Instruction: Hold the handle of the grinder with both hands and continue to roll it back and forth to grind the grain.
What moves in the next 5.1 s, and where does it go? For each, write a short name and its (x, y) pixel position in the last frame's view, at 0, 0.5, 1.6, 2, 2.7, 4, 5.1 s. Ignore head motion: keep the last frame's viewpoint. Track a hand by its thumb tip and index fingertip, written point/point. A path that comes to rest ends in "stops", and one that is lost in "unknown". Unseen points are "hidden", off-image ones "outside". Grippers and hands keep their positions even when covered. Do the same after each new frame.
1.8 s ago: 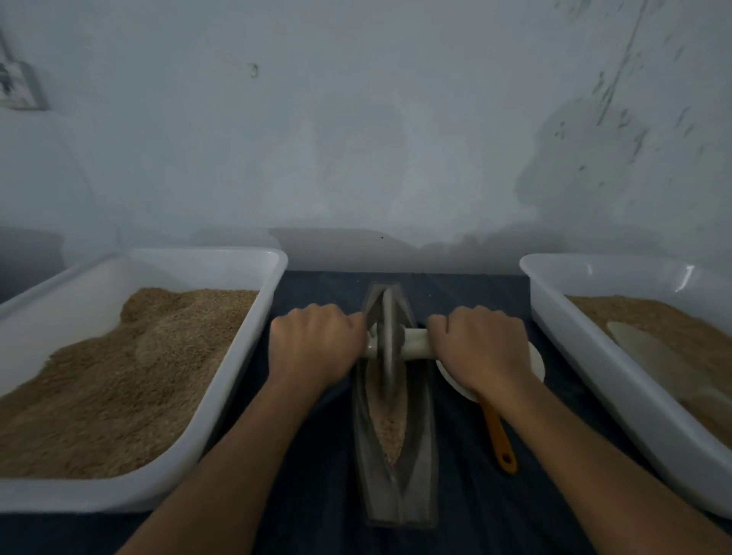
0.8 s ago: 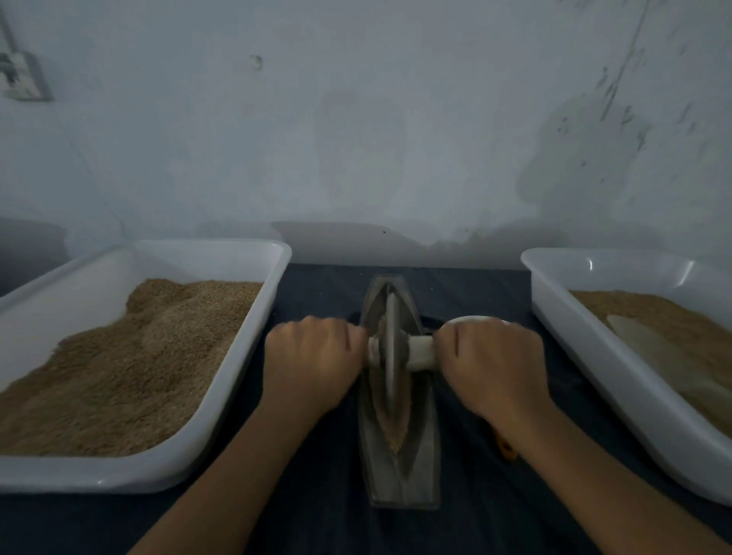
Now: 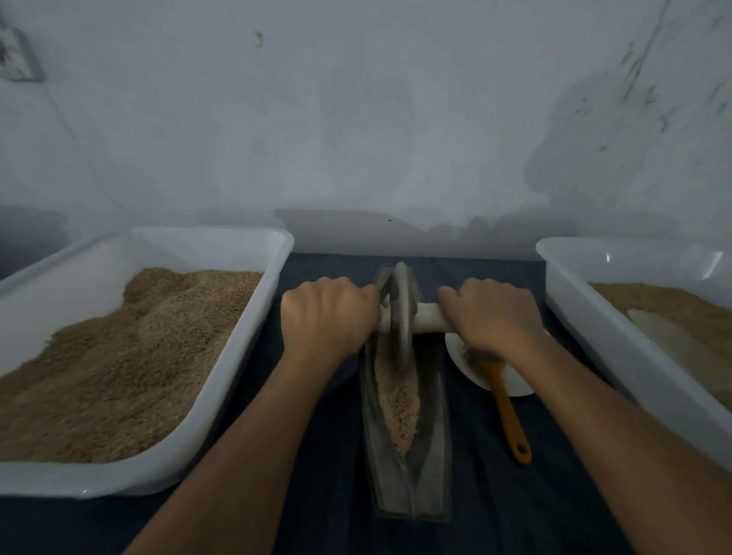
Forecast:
metal grinding wheel with handles: (401, 318) (400, 351) (399, 334) (404, 306) (398, 334) (404, 299) (411, 373)
left hand: (348, 290)/(351, 307) (344, 328)/(337, 350) (340, 314)/(344, 330) (356, 272)/(344, 298) (335, 325)/(335, 338) (357, 260)/(348, 290) (352, 346)/(340, 374)
right hand: (453, 288)/(466, 314) (463, 313)/(477, 359) (460, 301)/(478, 343) (457, 292)/(456, 298) (459, 302)/(475, 339) (456, 289)/(458, 297) (477, 357)/(480, 377)

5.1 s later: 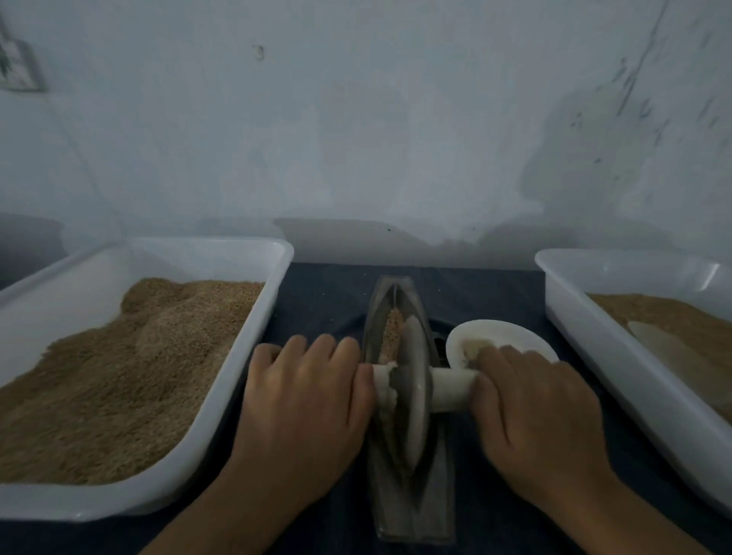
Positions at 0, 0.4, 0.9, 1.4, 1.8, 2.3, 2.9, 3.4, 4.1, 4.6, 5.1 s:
metal grinding wheel with handles: (414, 388) (396, 310) (406, 373) (405, 369) (401, 314) (402, 385) (409, 384) (394, 317) (395, 309) (397, 350) (402, 392)
left hand: (354, 360)/(342, 389) (357, 281)/(349, 303) (352, 353)/(347, 375) (357, 344)/(350, 365) (354, 283)/(346, 305) (352, 362)/(350, 365) (353, 361)/(352, 384) (355, 291)/(347, 313) (362, 287)/(351, 299) (363, 332)/(352, 336) (347, 379)/(344, 339)
right hand: (480, 371)/(483, 391) (456, 293)/(464, 298) (469, 354)/(474, 384) (466, 337)/(476, 378) (455, 285)/(465, 314) (476, 359)/(487, 397) (479, 361)/(487, 398) (452, 289)/(457, 311) (450, 277)/(454, 308) (451, 315)/(466, 352) (469, 369)/(473, 394)

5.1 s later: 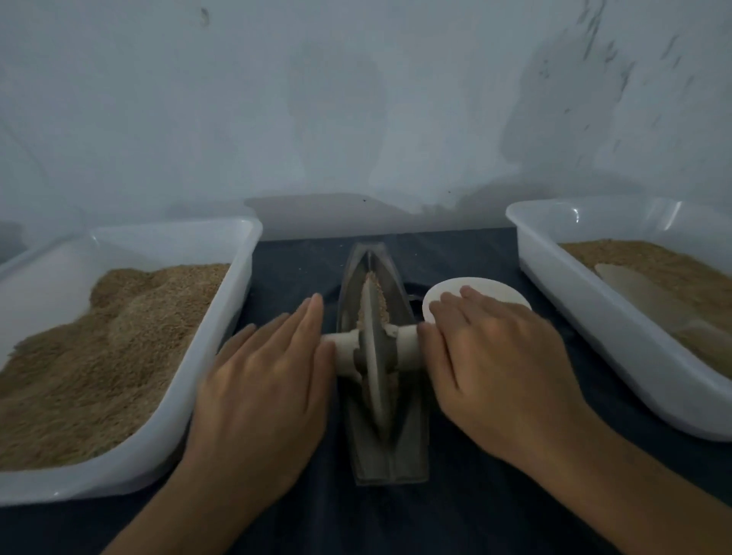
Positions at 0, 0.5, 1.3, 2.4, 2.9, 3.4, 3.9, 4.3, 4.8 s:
metal grinding wheel with handles: (374, 350) (362, 286) (379, 307) (372, 307) (371, 353) (371, 292) (373, 287) (385, 347) (373, 288)
left hand: (318, 342)/(314, 306) (324, 272)/(318, 292) (326, 281)/(329, 307) (330, 281)/(328, 291) (319, 342)/(318, 331) (339, 271)/(330, 288) (344, 263)/(330, 242) (347, 348)/(332, 296) (340, 272)/(340, 280)
right hand: (436, 320)/(445, 345) (404, 246)/(417, 279) (422, 285)/(430, 303) (412, 273)/(426, 305) (422, 322)/(428, 299) (415, 258)/(419, 283) (414, 253)/(413, 286) (430, 332)/(425, 304) (397, 255)/(406, 293)

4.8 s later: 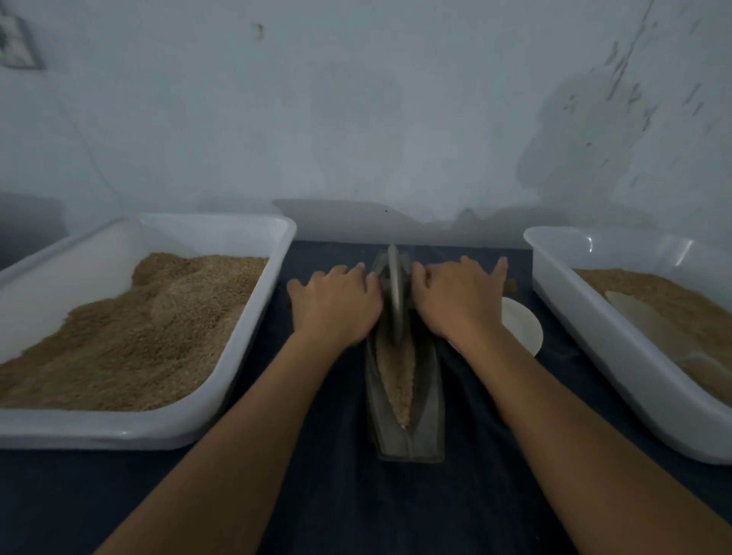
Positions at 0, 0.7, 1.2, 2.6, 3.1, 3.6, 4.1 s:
metal grinding wheel with handles: (396, 293) (403, 288) (402, 303) (397, 318) (395, 336) (403, 280) (399, 309)
left hand: (368, 275)/(365, 283) (381, 264)/(363, 278) (368, 279)/(363, 270) (363, 298)/(352, 293) (355, 321)/(343, 311) (365, 254)/(356, 281) (366, 281)/(363, 305)
right hand: (422, 264)/(425, 301) (426, 261)/(425, 295) (435, 283)/(426, 301) (424, 293)/(426, 280) (429, 318)/(433, 291) (436, 265)/(435, 288) (428, 282)/(424, 297)

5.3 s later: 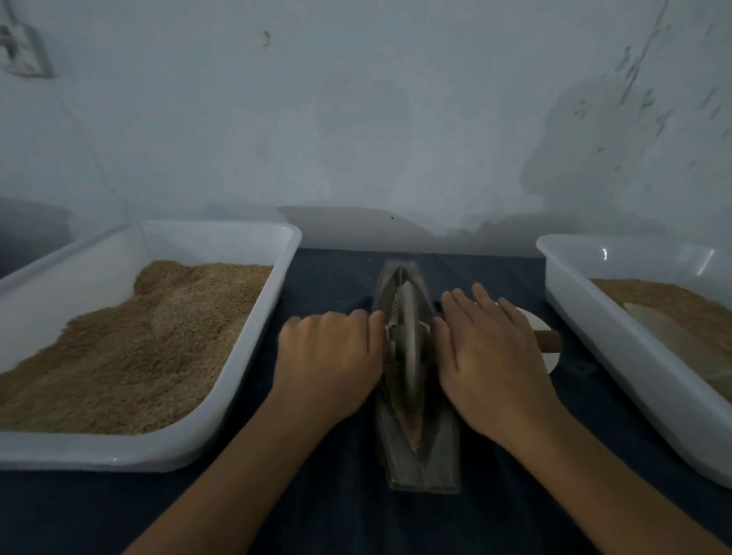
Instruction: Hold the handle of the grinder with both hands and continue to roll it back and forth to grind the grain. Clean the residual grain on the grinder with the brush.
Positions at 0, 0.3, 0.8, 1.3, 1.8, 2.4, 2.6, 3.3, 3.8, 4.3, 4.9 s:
metal grinding wheel with handles: (409, 342) (405, 332) (376, 326) (338, 297) (341, 294) (329, 290) (323, 285) (350, 297) (334, 291) (352, 298) (365, 309)
orange-handled brush: (510, 402) (510, 402) (495, 378) (506, 296) (421, 278) (419, 275) (427, 306) (440, 289) (445, 339) (447, 351) (446, 336)
left hand: (376, 318)/(363, 341) (360, 299)/(345, 339) (341, 308)/(327, 355) (330, 309)/(334, 323) (327, 303)/(335, 325) (312, 296)/(333, 317) (304, 288)/(307, 309) (325, 304)/(333, 331) (305, 309)/(322, 324) (328, 304)/(334, 333) (330, 307)/(331, 343)
right hand: (436, 314)/(439, 297) (508, 318)/(502, 283) (531, 425)/(489, 410) (518, 300)/(512, 293) (431, 256)/(433, 273) (428, 246)/(432, 266) (433, 260)/(448, 295) (455, 242)/(463, 272) (453, 272)/(468, 306) (455, 279)/(476, 317) (452, 284)/(467, 321)

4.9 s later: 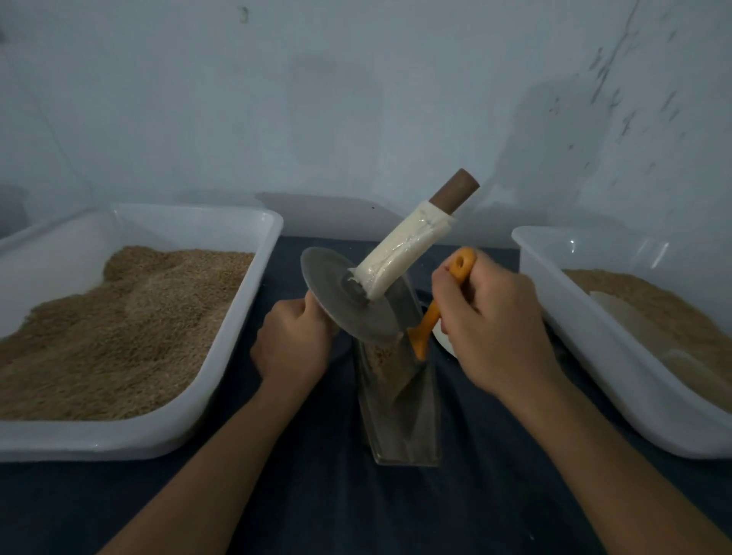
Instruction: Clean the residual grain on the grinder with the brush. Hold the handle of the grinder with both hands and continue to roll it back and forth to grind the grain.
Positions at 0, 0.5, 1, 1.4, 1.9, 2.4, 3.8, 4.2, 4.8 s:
metal grinding wheel with handles: (350, 295) (355, 295) (383, 318) (398, 329) (386, 284) (392, 334) (389, 335) (390, 297) (392, 325)
orange-handled brush: (430, 319) (506, 281) (490, 348) (481, 363) stops
left hand: (315, 293)/(316, 329) (308, 287)/(313, 332) (332, 283)/(325, 337) (348, 286)/(339, 335) (339, 259)/(336, 281) (338, 322)/(334, 335) (341, 309)/(330, 333) (345, 268)/(337, 289) (344, 301)/(336, 320)
right hand: (436, 269)/(450, 305) (547, 239)/(537, 256) (506, 391)/(480, 355) (514, 341)/(496, 341) (421, 254)/(441, 281) (452, 309)/(462, 342) (447, 307)/(454, 336) (436, 276)/(447, 294) (444, 298)/(455, 334)

